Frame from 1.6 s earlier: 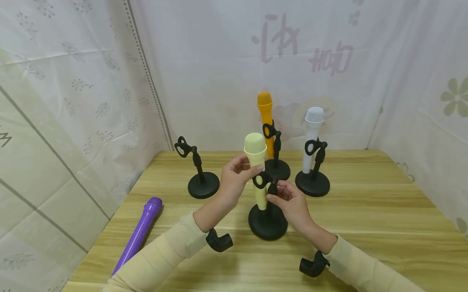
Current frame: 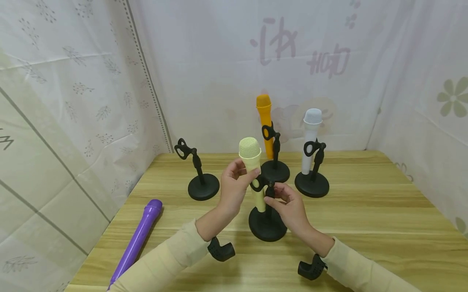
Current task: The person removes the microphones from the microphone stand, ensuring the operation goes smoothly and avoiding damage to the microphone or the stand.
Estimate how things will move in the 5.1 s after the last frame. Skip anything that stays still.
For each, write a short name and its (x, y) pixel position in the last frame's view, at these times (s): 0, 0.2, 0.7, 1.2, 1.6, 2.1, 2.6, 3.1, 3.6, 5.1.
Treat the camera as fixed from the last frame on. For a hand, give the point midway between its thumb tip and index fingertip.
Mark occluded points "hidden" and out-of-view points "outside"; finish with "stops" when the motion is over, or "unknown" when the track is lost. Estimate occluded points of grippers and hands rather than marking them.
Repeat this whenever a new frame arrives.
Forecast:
pale yellow microphone: (255, 175) (255, 175) (255, 175) (255, 175) (255, 174) (254, 169) (253, 166) (251, 161) (251, 158) (246, 147)
left hand: (250, 165) (250, 165) (251, 166) (251, 165) (250, 165) (249, 160) (248, 155) (246, 150) (245, 145) (239, 134)

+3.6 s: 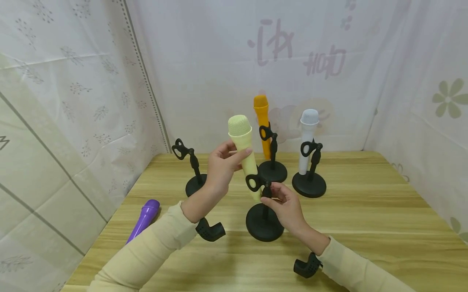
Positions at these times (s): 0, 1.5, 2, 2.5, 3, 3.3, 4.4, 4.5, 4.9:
pale yellow microphone: (247, 158) (243, 147) (236, 142) (231, 138) (222, 135) (217, 135) (204, 149) (206, 153) (209, 165)
left hand: (242, 146) (235, 135) (228, 129) (221, 125) (208, 122) (202, 121) (190, 132) (191, 135) (196, 147)

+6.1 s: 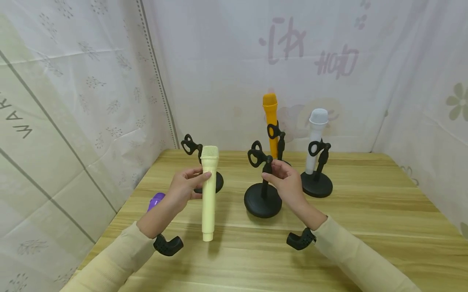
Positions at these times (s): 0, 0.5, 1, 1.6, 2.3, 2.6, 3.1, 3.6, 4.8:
pale yellow microphone: (209, 193) (202, 205) (196, 215) (186, 227) (180, 233) (179, 236) (177, 236) stops
black microphone stand: (265, 182) (260, 172) (256, 164) (249, 157) (243, 151) (241, 152) (238, 153) (235, 154) (235, 156)
left hand: (203, 172) (199, 182) (194, 191) (187, 204) (181, 210) (179, 213) (179, 214) stops
right hand: (260, 170) (255, 158) (250, 148) (243, 141) (236, 136) (234, 136) (231, 139) (228, 140) (227, 143)

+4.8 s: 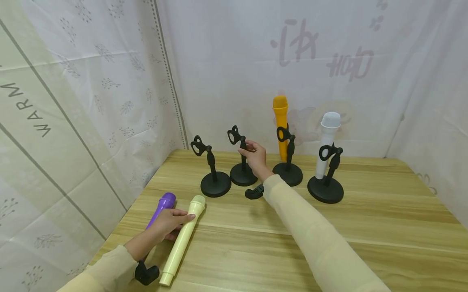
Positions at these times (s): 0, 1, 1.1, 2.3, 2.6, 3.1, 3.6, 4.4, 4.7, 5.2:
pale yellow microphone: (183, 239) (187, 239) (188, 239) (189, 247) stops
left hand: (185, 217) (186, 216) (186, 216) (186, 201) (193, 193) (215, 182) (236, 172) (256, 152) (262, 144) (267, 131)
right hand: (236, 145) (236, 145) (236, 146) (248, 150) (252, 153) (260, 157) (273, 157) (282, 157) (285, 155) (288, 151)

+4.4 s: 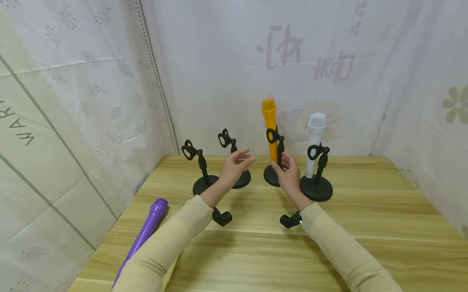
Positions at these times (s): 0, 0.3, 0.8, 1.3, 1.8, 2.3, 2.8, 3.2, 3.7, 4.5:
left hand: (247, 154) (252, 145) (257, 133) (261, 123) (265, 120) (266, 118) (266, 118) (266, 118) (264, 119) (261, 123)
right hand: (272, 158) (275, 156) (278, 151) (276, 148) (274, 146) (274, 146) (274, 146) (274, 146) (273, 147) (270, 152)

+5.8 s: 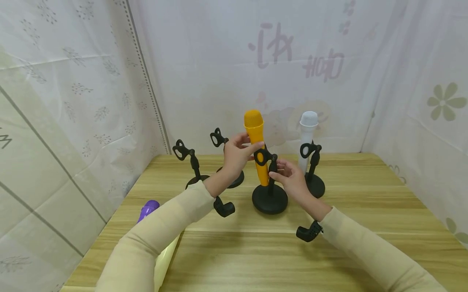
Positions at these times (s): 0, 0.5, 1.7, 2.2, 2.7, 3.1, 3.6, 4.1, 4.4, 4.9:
orange microphone: (259, 148) (260, 153) (259, 161) stops
black microphone stand: (271, 178) (273, 184) (273, 192) stops
left hand: (253, 137) (255, 143) (254, 152) (254, 154) stops
right hand: (266, 167) (268, 173) (268, 180) stops

